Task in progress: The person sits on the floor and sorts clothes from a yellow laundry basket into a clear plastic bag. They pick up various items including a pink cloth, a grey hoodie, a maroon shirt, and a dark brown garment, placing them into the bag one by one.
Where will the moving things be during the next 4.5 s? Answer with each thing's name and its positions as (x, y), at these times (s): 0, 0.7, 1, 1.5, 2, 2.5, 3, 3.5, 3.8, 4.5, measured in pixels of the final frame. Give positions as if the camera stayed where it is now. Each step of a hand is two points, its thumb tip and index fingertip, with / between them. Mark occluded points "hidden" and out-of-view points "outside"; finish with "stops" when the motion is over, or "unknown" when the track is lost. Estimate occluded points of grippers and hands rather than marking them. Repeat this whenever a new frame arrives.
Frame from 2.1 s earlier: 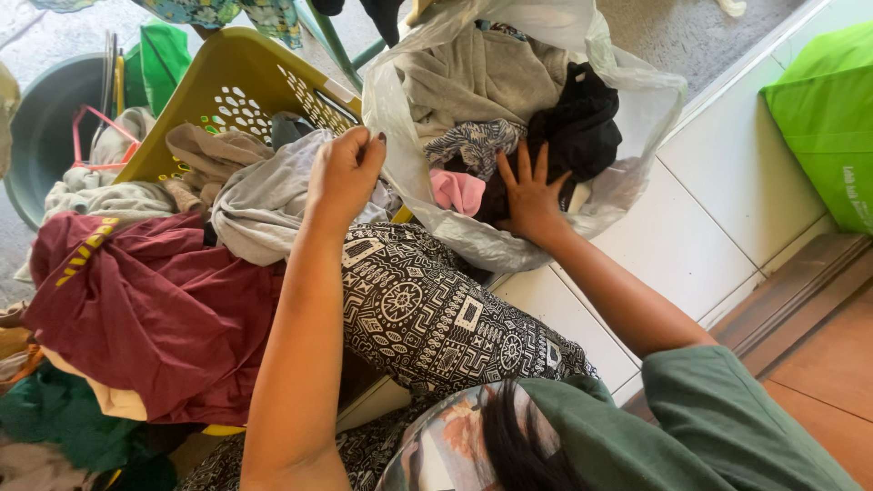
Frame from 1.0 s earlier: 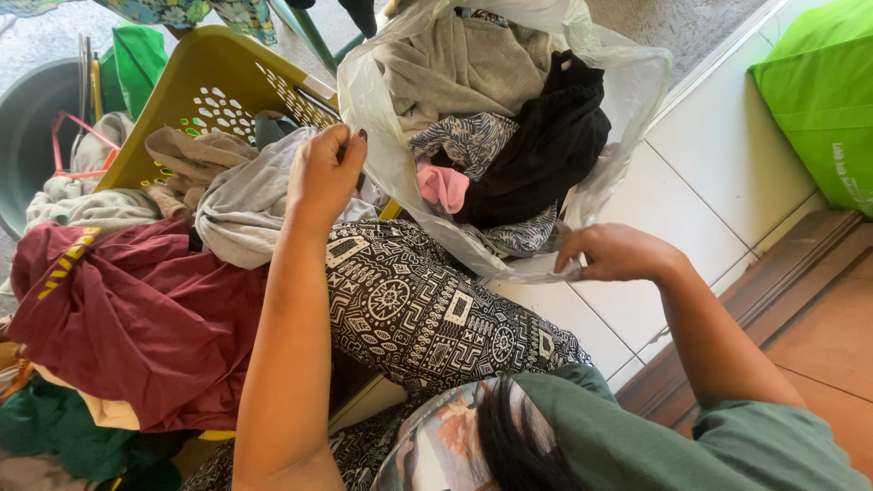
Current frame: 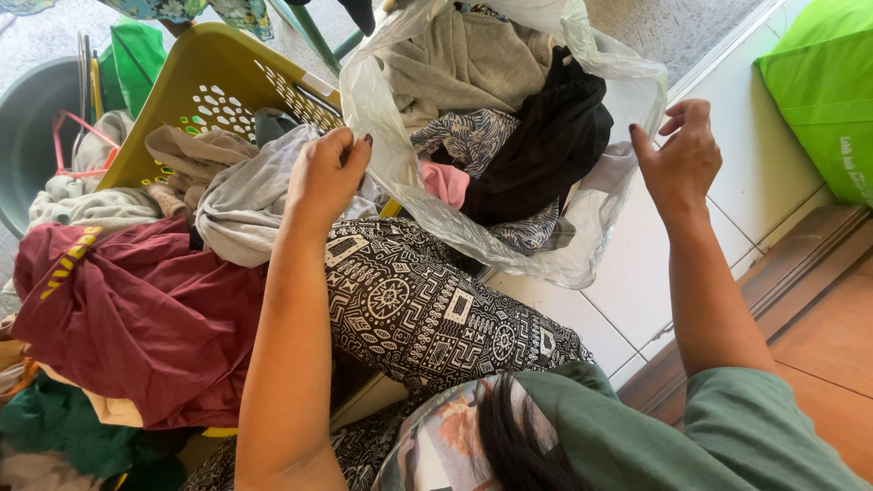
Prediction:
clear plastic bag: (502, 143) (520, 146) (519, 146) (514, 143) (513, 145) (509, 128) stops
white sock with black stripes: (608, 168) (608, 168) (608, 168) (596, 187) (574, 146) (473, 178) (446, 184) (456, 199) (514, 172) (433, 206)
left hand: (369, 142)/(351, 169) (369, 141)/(349, 170) (368, 140)/(350, 168) (367, 140)/(347, 166) (368, 141)/(341, 162) (473, 204)/(439, 191) (451, 204)/(443, 176) (446, 207)/(441, 189) (438, 205)/(438, 188) (422, 204)/(424, 169)
right hand: (634, 134)/(674, 117) (713, 112)/(717, 107) (671, 130)/(686, 111) (608, 174)/(612, 158) (591, 149)/(597, 142) (509, 197)/(513, 193) (472, 221)/(476, 199) (490, 200)/(492, 180) (581, 139)/(586, 136) (460, 219)/(456, 211)

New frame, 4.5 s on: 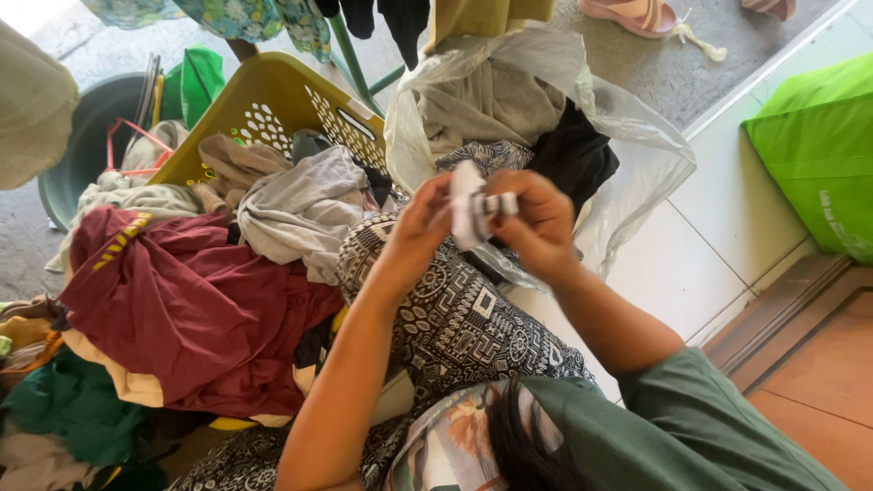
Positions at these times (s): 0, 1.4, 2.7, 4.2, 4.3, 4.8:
clear plastic bag: (535, 153) (535, 153) (535, 153) (526, 171) stops
white sock with black stripes: (475, 206) (249, 251) (266, 283) (486, 210) stops
left hand: (460, 208)/(463, 179) (246, 287)/(224, 261) (238, 292)/(215, 282) (460, 237)/(461, 224) (455, 237)/(456, 232) (457, 233)/(460, 233)
right hand: (500, 217)/(498, 209) (271, 232)/(252, 205) (276, 262)/(285, 257) (493, 181)/(486, 150) (480, 159)/(473, 130) (487, 139)/(489, 123)

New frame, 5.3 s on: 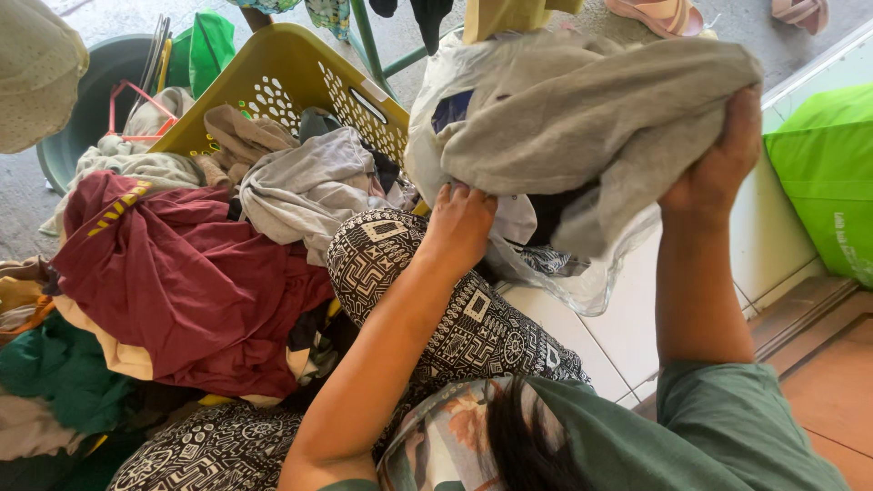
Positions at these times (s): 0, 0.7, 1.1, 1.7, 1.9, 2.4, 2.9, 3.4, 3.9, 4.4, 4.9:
clear plastic bag: (546, 191) (578, 149) (578, 149) (578, 149) (578, 149) (564, 148) (541, 135) (556, 160) (551, 163) (552, 160) (538, 160)
grey drawstring sweatpants: (600, 130) (501, 236) (497, 224) (555, 200) (562, 216) (572, 235) (713, 158) (498, 192) (499, 179) stops
pale beige-grey hoodie: hidden hidden hidden hidden hidden hidden (502, 102) (502, 102) (502, 102) (566, 87) (554, 86)
left hand: (482, 231)/(490, 202) (455, 152)/(465, 149) (430, 144)/(462, 135) (465, 161)/(464, 141) (539, 238)/(539, 195) (478, 118)/(501, 70) (469, 83)/(447, 79) (448, 54)/(444, 63) (450, 49)/(445, 70) stops
right hand: (744, 92)/(720, 62) (564, 320)/(542, 308) (523, 273)/(518, 220) (653, 206)/(654, 169) (542, 282)/(565, 210) (609, 252)/(608, 228) (831, 157)/(845, 97) (514, 219)/(506, 188) (484, 128)/(490, 81) (564, 98)/(580, 96) (577, 81)/(581, 82)

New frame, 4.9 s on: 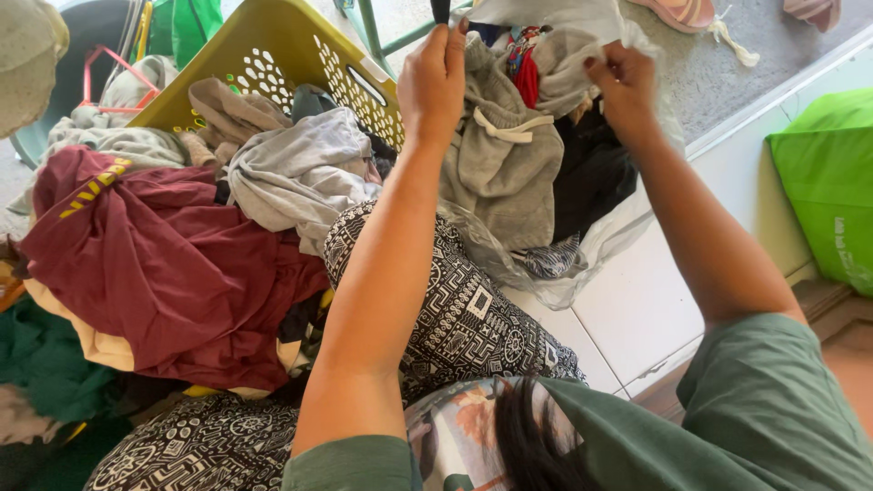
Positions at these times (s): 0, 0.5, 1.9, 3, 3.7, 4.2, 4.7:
clear plastic bag: (552, 157) (557, 156) (549, 133) (534, 108) stops
pale beige-grey hoodie: (566, 71) (628, 45) (569, 64) (561, 47) stops
light grey garment: (300, 175) (300, 175) (300, 175) (314, 186) (321, 134) (355, 105) (224, 157)
left hand: (462, 25)/(451, 50) (461, 21)/(453, 45) (454, 33)/(442, 43) (302, 212)/(296, 193) (312, 176)/(224, 105) (302, 164)/(280, 133) (186, 156)/(148, 122)
right hand: (590, 67)/(594, 67) outside (487, 88)/(501, 50) (351, 146)/(332, 119) (331, 131)/(323, 99) (394, 59)/(350, 45) (316, 172)/(333, 49)

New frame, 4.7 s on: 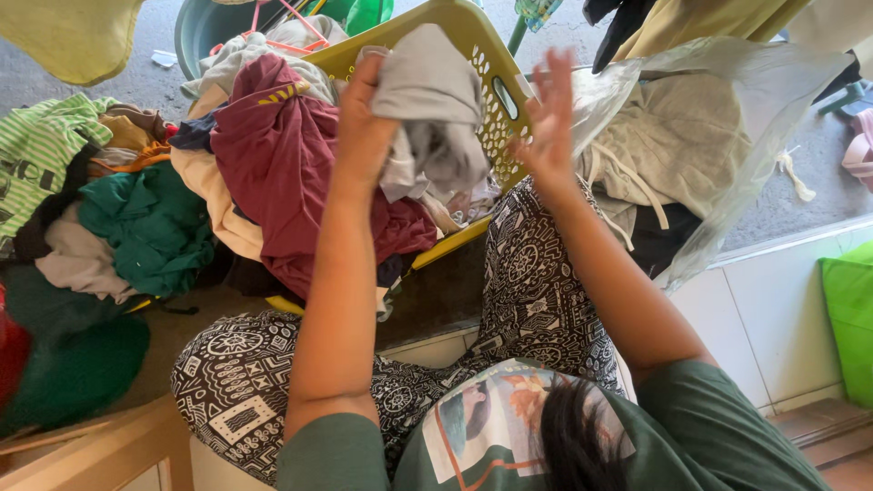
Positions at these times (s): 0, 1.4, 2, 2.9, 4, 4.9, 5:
clear plastic bag: (682, 157) (682, 157) (682, 177) (686, 168) stops
light grey garment: (430, 112) (659, 156) (651, 161) (657, 144) stops
maroon shirt with yellow lettering: (289, 175) (289, 175) (289, 175) (289, 175) (509, 125) (447, 167) (449, 167)
left hand: (416, 99)/(404, 63) (519, 197)/(521, 177) (618, 184)/(588, 146) (409, 169)/(370, 121) (473, 128)/(432, 94) (404, 146)/(395, 127) (408, 146)/(397, 124)
right hand: (507, 149)/(568, 64) (632, 168)/(670, 131) (604, 170)/(626, 141) (629, 160)/(641, 128) (503, 146)/(530, 81) (494, 169)/(502, 104) (503, 176)/(512, 114)

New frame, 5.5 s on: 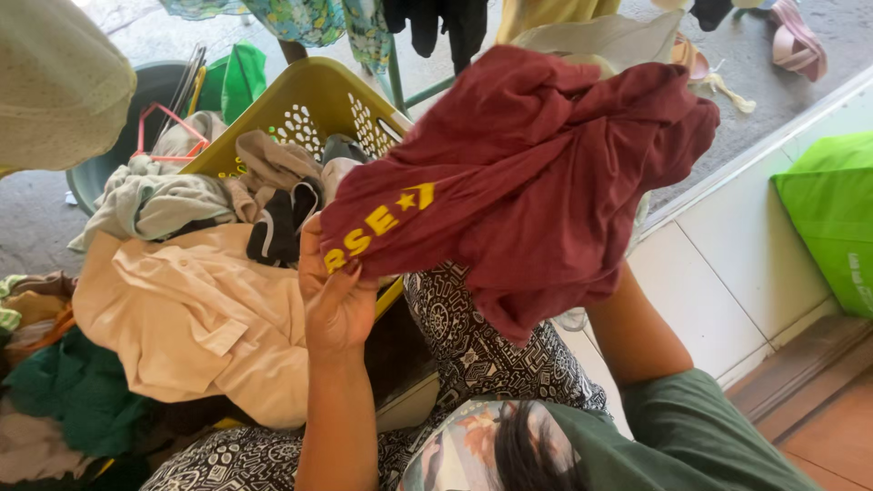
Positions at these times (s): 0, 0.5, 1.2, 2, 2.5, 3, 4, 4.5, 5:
clear plastic bag: (614, 48) (614, 48) (551, 224) (568, 175) (563, 182) (557, 175) (551, 172) (519, 169) (519, 169)
maroon shirt with yellow lettering: (532, 184) (595, 182) (596, 127) (597, 160) (576, 163) (581, 148) (571, 140) (523, 162) (523, 162)
peach polo shirt: (198, 316) (198, 316) (198, 316) (198, 316) (198, 316) (198, 316) (198, 316) (199, 317) (170, 295)
left hand: (349, 265)/(326, 217) (313, 232)/(294, 217) (453, 142)/(432, 138) (437, 112)/(434, 124) (437, 117)/(433, 126) (437, 117)/(434, 131) (454, 112)/(434, 114) (257, 332)/(202, 268) (219, 233)/(206, 217)
right hand: (543, 190)/(552, 136) (598, 180)/(614, 128) (623, 159)/(638, 115) (572, 125)/(589, 93) (522, 171)/(554, 119) (496, 148)/(510, 106) (508, 198)/(518, 152) (361, 200)/(345, 175) (269, 300)/(235, 223)

